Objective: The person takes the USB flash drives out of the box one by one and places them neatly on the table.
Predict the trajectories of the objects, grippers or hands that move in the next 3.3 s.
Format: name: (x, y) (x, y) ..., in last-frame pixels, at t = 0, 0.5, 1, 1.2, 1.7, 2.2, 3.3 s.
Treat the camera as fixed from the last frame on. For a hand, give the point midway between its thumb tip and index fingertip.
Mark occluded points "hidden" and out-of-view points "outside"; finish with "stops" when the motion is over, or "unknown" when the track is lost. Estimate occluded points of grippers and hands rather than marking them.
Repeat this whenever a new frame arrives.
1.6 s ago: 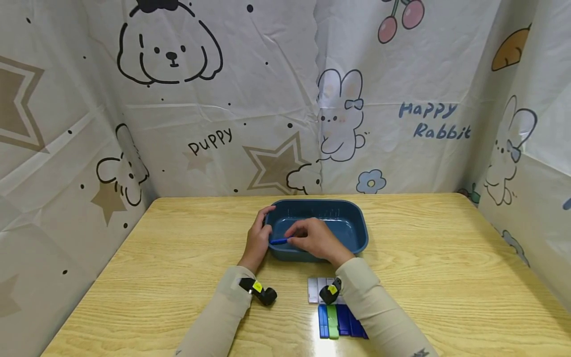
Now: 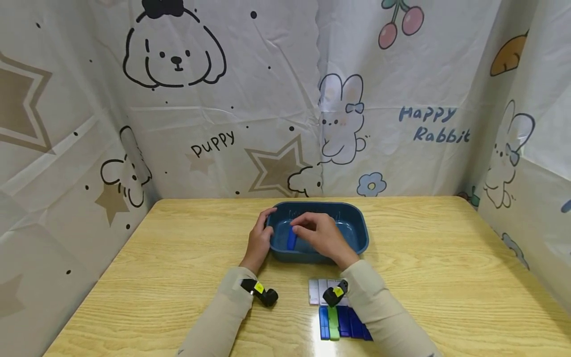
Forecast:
blue USB flash drive: (292, 238) (300, 254) (308, 293) (311, 308) (313, 316) (314, 320) (313, 322)
right hand: (287, 225) (295, 241) (300, 276) (302, 290) (302, 300) (302, 308) (301, 319)

